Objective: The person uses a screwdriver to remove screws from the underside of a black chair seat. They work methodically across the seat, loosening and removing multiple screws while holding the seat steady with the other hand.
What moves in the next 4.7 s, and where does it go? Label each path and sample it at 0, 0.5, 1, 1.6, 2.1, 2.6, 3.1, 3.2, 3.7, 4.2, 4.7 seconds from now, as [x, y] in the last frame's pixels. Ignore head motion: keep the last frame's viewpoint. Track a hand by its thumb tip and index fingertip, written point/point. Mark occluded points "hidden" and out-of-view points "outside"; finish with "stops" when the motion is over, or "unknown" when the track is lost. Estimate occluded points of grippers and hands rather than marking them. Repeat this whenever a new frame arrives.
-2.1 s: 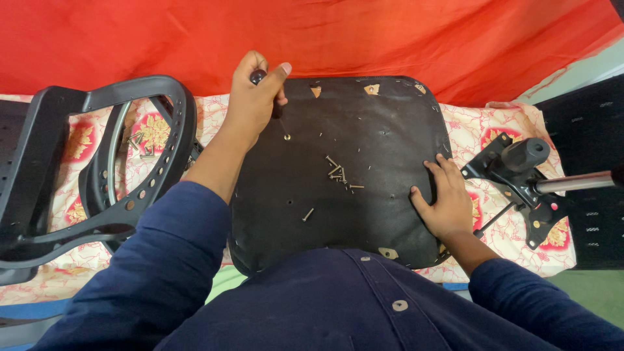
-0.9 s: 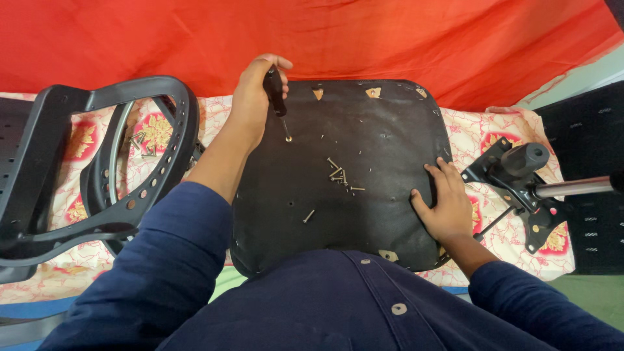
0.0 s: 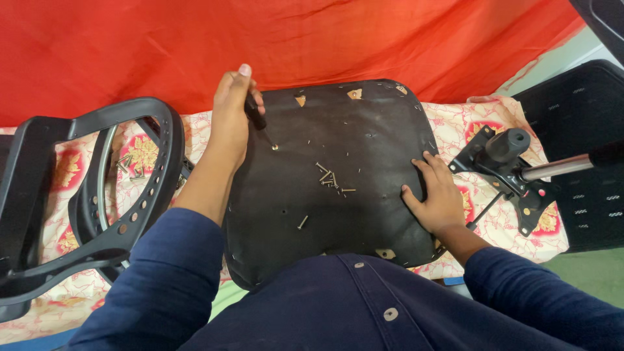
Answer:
black-handled screwdriver: [256, 117] [260, 118] [259, 114] [260, 118] [270, 114] [268, 102] [268, 111] [270, 115] [265, 116] [281, 96] [284, 105]
left hand: [243, 71]/[253, 87] [258, 75]/[252, 94] [241, 68]/[258, 88] [253, 75]/[248, 91] [266, 73]/[281, 88] [289, 82]/[278, 97] [267, 69]/[276, 89] [272, 74]/[269, 93] [268, 75]/[268, 91] [301, 84]/[288, 97] [288, 73]/[294, 90]

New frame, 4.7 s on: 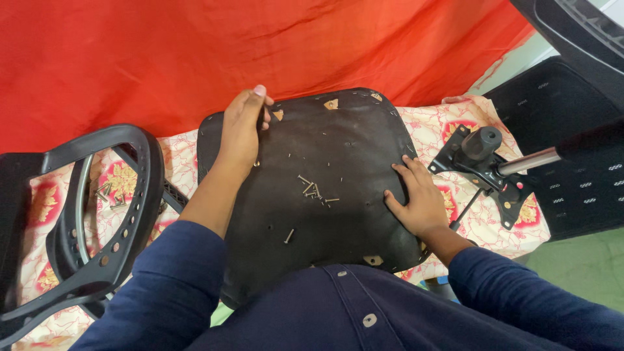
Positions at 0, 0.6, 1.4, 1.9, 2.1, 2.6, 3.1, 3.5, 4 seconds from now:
black-handled screwdriver: [260, 121] [254, 124] [244, 129] [234, 135] [235, 133] [245, 134] [238, 131] [244, 127] [245, 131]
left hand: [261, 91]/[269, 106] [274, 114]/[264, 120] [236, 91]/[250, 104] [228, 99]/[222, 111] [220, 93]/[227, 105] [245, 98]/[237, 113] [222, 93]/[237, 106] [255, 104]/[244, 117] [229, 92]/[249, 105]

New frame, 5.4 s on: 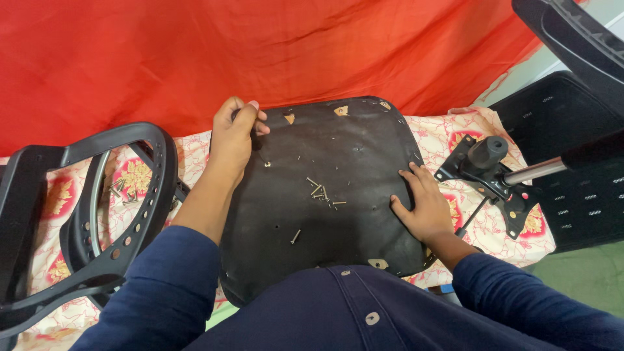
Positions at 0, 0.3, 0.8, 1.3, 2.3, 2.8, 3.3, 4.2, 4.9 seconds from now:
black-handled screwdriver: [253, 137] [253, 135] [261, 133] [263, 134] [240, 144] [233, 143] [195, 126] [244, 145] [253, 177]
silver screw: [267, 165] [266, 161] [266, 163] [265, 165] [264, 162] [262, 160] [259, 155] hidden [274, 184]
left hand: [254, 102]/[253, 118] [249, 93]/[259, 118] [262, 91]/[260, 111] [265, 97]/[264, 115] [240, 124]/[233, 122] [224, 113]/[229, 117] [221, 108]/[214, 121] [261, 153]/[246, 140] [268, 180]/[259, 177]

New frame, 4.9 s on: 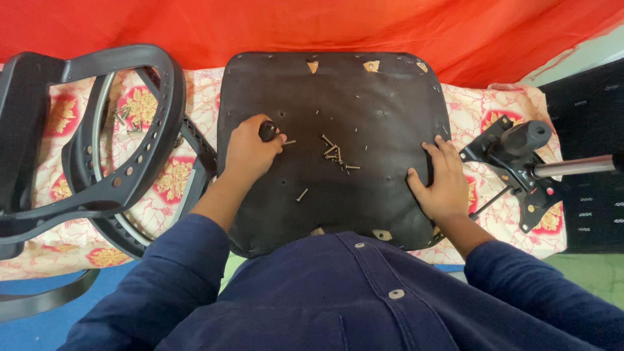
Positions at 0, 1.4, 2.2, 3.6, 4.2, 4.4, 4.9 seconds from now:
black-handled screwdriver: [268, 132] [234, 153] [239, 182] [260, 109] [260, 137] [246, 180] [213, 230]
black chair seat: [333, 152] [335, 152] [337, 167] [353, 162] [344, 165] [327, 167] [313, 179]
left hand: [284, 137]/[274, 132] [246, 155]/[232, 152] [240, 148]/[236, 153] [285, 82]/[274, 80] [271, 102]/[269, 106] [256, 142]/[250, 144] [203, 190]/[199, 197]
right hand: [411, 172]/[426, 146] [410, 172]/[434, 143] [432, 162]/[426, 165] [437, 222]/[424, 216] [436, 221]/[451, 221] [438, 196]/[460, 187] [403, 157]/[415, 135]

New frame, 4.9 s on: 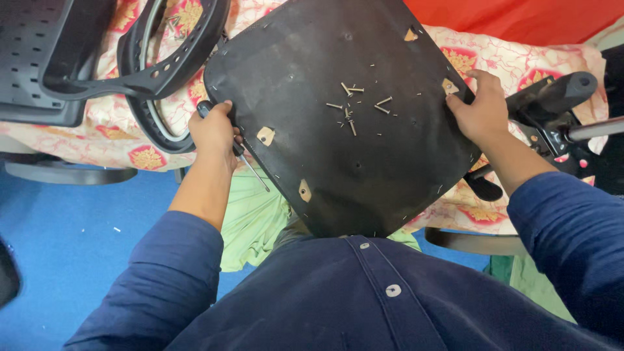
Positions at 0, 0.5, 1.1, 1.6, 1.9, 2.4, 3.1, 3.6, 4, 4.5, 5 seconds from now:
black-handled screwdriver: [235, 147] [244, 172] [233, 156] [232, 133] [236, 114] [249, 75] [298, 199] [326, 177] [359, 175] [425, 152] [495, 133]
black chair seat: [343, 109] [334, 110] [335, 110] [347, 104] [356, 101] [362, 103] [339, 118] stops
left hand: [228, 103]/[224, 111] [243, 132]/[242, 133] [237, 114]/[234, 101] [250, 91]/[249, 82] [258, 79]/[258, 68] [263, 75]/[246, 49] [331, 192]/[326, 193] [359, 139]/[352, 144] [385, 118]/[391, 130] [340, 125]/[328, 109] [290, 130]/[269, 102]
right hand: [450, 98]/[472, 72] [438, 90]/[441, 100] [446, 106]/[449, 117] [457, 134]/[459, 149] [463, 142]/[468, 151] [440, 154]/[470, 134] [348, 212]/[349, 168] [378, 175]/[384, 148] [377, 160]/[383, 147] [474, 134]/[458, 121] [565, 109]/[541, 114]

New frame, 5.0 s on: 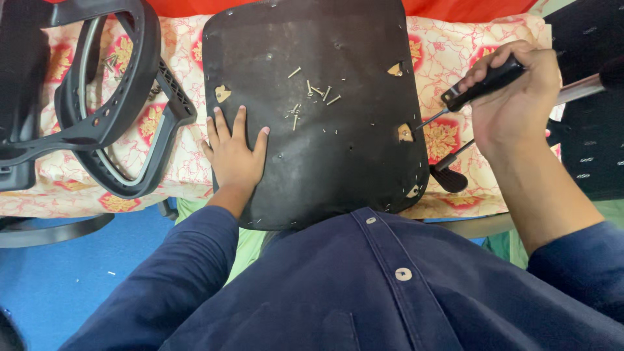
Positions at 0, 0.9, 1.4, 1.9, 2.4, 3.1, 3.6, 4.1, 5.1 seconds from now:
black-handled screwdriver: [466, 94] [443, 103] [436, 99] [433, 113] [441, 104] [421, 102] [427, 100] [441, 100] [442, 97]
right hand: [526, 57]/[505, 67] [477, 65]/[463, 76] [465, 62]/[445, 73] [452, 84]/[442, 106] [479, 70]/[450, 83] [423, 75]/[427, 80] [440, 67]/[427, 76] [462, 73]/[465, 70] [467, 84]/[456, 71]

